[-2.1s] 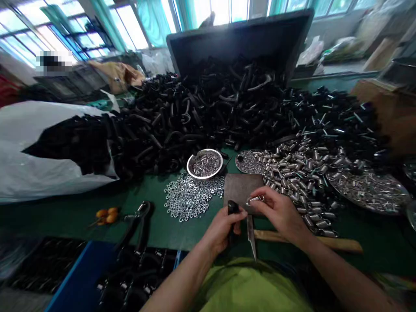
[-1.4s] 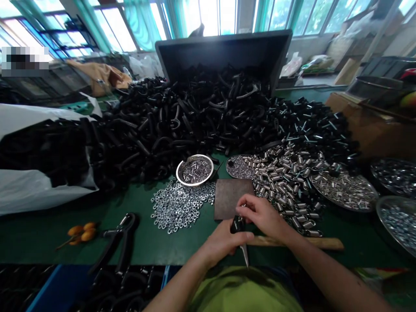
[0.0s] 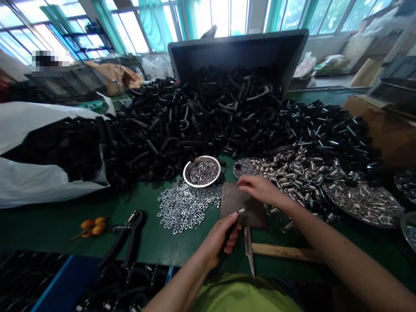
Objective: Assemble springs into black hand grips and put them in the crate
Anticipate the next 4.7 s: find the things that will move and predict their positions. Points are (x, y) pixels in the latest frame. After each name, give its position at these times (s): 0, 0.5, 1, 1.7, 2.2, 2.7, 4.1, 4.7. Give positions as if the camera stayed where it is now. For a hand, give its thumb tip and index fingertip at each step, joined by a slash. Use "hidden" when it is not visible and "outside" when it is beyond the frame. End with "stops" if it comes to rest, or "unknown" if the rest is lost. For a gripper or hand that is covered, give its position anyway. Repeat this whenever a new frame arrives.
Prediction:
black hand grip handle: (229, 232) (220, 225) (229, 226) (226, 225) (223, 222) (226, 206) (236, 209) (237, 211)
steel coil spring: (240, 211) (216, 201) (220, 201) (219, 200) (223, 196) (226, 192) hidden hidden
adjusting screw with black knob: hidden (244, 165) (235, 212) (235, 210) (233, 211) (238, 207) hidden hidden
left hand: (235, 213)/(241, 228) (219, 202)/(223, 210) (225, 205)/(228, 211) (224, 206)/(226, 209) unknown
right hand: (240, 188)/(238, 187) (243, 168)/(242, 165) (240, 215)/(232, 212) (235, 210)/(235, 213) (236, 213)/(231, 204) (239, 201)/(236, 202) (241, 196)/(241, 199) (239, 200)/(238, 203)

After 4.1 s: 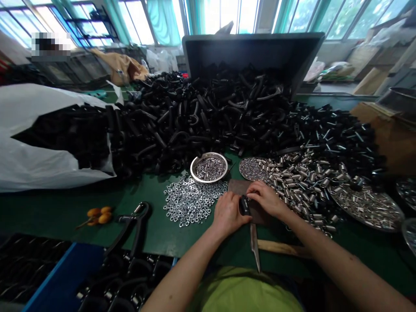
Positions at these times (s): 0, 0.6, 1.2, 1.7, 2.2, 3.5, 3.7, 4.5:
wooden-handled hammer: (299, 251) (299, 251) (299, 251) (299, 251) (299, 251) (306, 231) (283, 220) (309, 265)
black hand grip handle: (243, 206) (244, 208) (243, 208) (235, 206) (238, 208) (241, 207) (241, 207) (238, 203)
steel coil spring: hidden hidden (248, 197) (241, 187) (245, 191) hidden hidden (245, 192)
left hand: (250, 219)/(242, 201) (249, 219)/(244, 196) (252, 221)/(247, 198) (231, 187)/(237, 192) (235, 189)/(239, 195) (250, 221)/(242, 201) (250, 222)/(242, 201) (252, 211)/(238, 196)
right hand: (249, 193)/(248, 196) (247, 197)/(245, 200) (259, 169)/(257, 169) (255, 184)/(253, 184) (249, 195)/(248, 199) (295, 228)/(280, 217) (275, 211)/(264, 201) (273, 246)/(267, 230)

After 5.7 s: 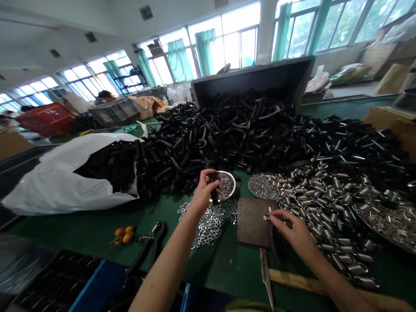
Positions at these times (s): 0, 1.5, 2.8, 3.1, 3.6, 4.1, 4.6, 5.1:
black hand grip handle: (274, 238) (263, 254) (259, 245) (259, 245) (259, 245) (261, 248) (262, 247) (261, 243)
steel coil spring: (269, 211) (258, 226) hidden hidden hidden hidden hidden hidden
curved black hand grip arm: (214, 188) (242, 234) (242, 239) (242, 239) (248, 218) (252, 216) (249, 216) (248, 215)
left hand: (217, 182)/(214, 171) (264, 254)/(245, 215) (216, 185)/(216, 184) (216, 185)/(216, 183) (246, 222)/(246, 219) (254, 225)/(256, 226) (254, 226)/(256, 227) (254, 227)/(253, 230)
right hand: (272, 216)/(268, 217) (253, 230)/(253, 236) (218, 188)/(220, 182) (221, 183)/(221, 183) (257, 207)/(253, 208) (254, 214)/(251, 216) (302, 289)/(294, 282) (298, 272)/(281, 262)

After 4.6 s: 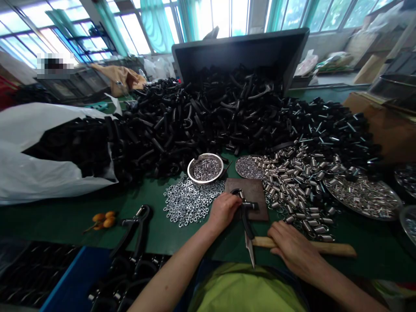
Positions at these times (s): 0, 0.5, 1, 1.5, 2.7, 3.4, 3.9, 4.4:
wooden-handled hammer: (299, 246) (300, 240) (280, 212) (287, 230) (303, 251) stops
curved black hand grip arm: (236, 194) (235, 194) (230, 205) (231, 205) (230, 207) stops
left hand: (240, 202)/(242, 203) (240, 204)/(239, 206) (236, 212)/(235, 201) (235, 213)/(235, 201) (242, 172)/(242, 169) (244, 170)/(243, 170) (230, 195)/(228, 196) (242, 200)/(241, 198)
right hand: (278, 249)/(272, 245) (277, 236)/(263, 230) (263, 205)/(253, 195) (264, 219)/(253, 208) (254, 169)/(254, 171) (249, 183)/(247, 183) (244, 187)/(243, 188) (252, 196)/(246, 188)

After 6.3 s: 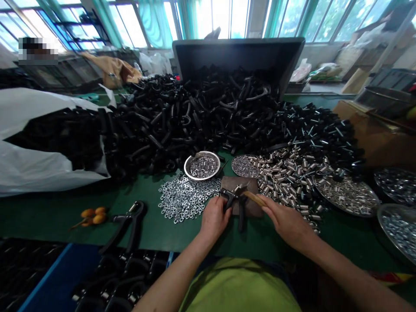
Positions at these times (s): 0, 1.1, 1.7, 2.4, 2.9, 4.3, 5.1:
wooden-handled hammer: (273, 211) (274, 237) (286, 237) stops
black hand grip handle: (242, 212) (143, 217) (136, 217) stops
steel coil spring: (237, 189) (135, 193) (133, 200) stops
curved black hand grip arm: (227, 201) (118, 216) (122, 220) stops
black hand grip handle: hidden hidden hidden (188, 124) (186, 197) (220, 212) (232, 221)
steel coil spring: hidden hidden hidden hidden hidden (241, 213) (246, 198)
left hand: (228, 208)/(227, 206) (134, 212)/(128, 219) (203, 146)/(201, 141) (199, 121)/(189, 116) (195, 194)/(193, 187) (236, 215)/(231, 210) (247, 214)/(241, 212)
right hand: (265, 209)/(257, 197) (272, 240)/(258, 230) (264, 222)/(257, 212) (282, 182)/(277, 181) (288, 165)/(290, 161) (243, 208)/(240, 212) (240, 202)/(241, 199)

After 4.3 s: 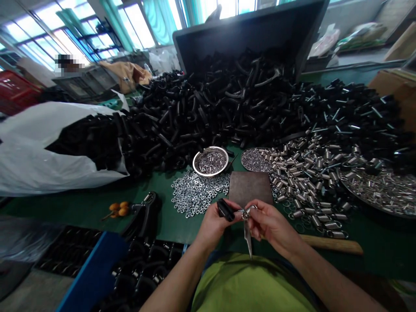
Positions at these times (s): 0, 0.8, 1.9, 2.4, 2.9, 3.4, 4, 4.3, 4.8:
black hand grip handle: (226, 211) (238, 220) (240, 215) (247, 222) (241, 217) (238, 214) (237, 214) (239, 216) (242, 216)
steel coil spring: (247, 212) (252, 197) (248, 199) (251, 202) (252, 197) (239, 191) (236, 191) (232, 191) (235, 188)
adjusting screw with black knob: hidden hidden hidden hidden hidden hidden hidden (309, 146) (244, 203)
left hand: (242, 214)/(238, 209) (254, 214)/(249, 210) (248, 204)/(247, 213) (252, 201)/(255, 216) (247, 199)/(252, 214) (231, 188)/(246, 203) (234, 190)/(243, 202) (234, 191)/(237, 202) (238, 193)/(240, 201)
right hand: (249, 208)/(247, 211) (246, 202)/(247, 198) (280, 191)/(280, 194) (258, 213)/(250, 198) (275, 187)/(271, 184) (302, 157)/(303, 154) (305, 154)/(301, 153) (302, 153)/(301, 146) (250, 204)/(242, 199)

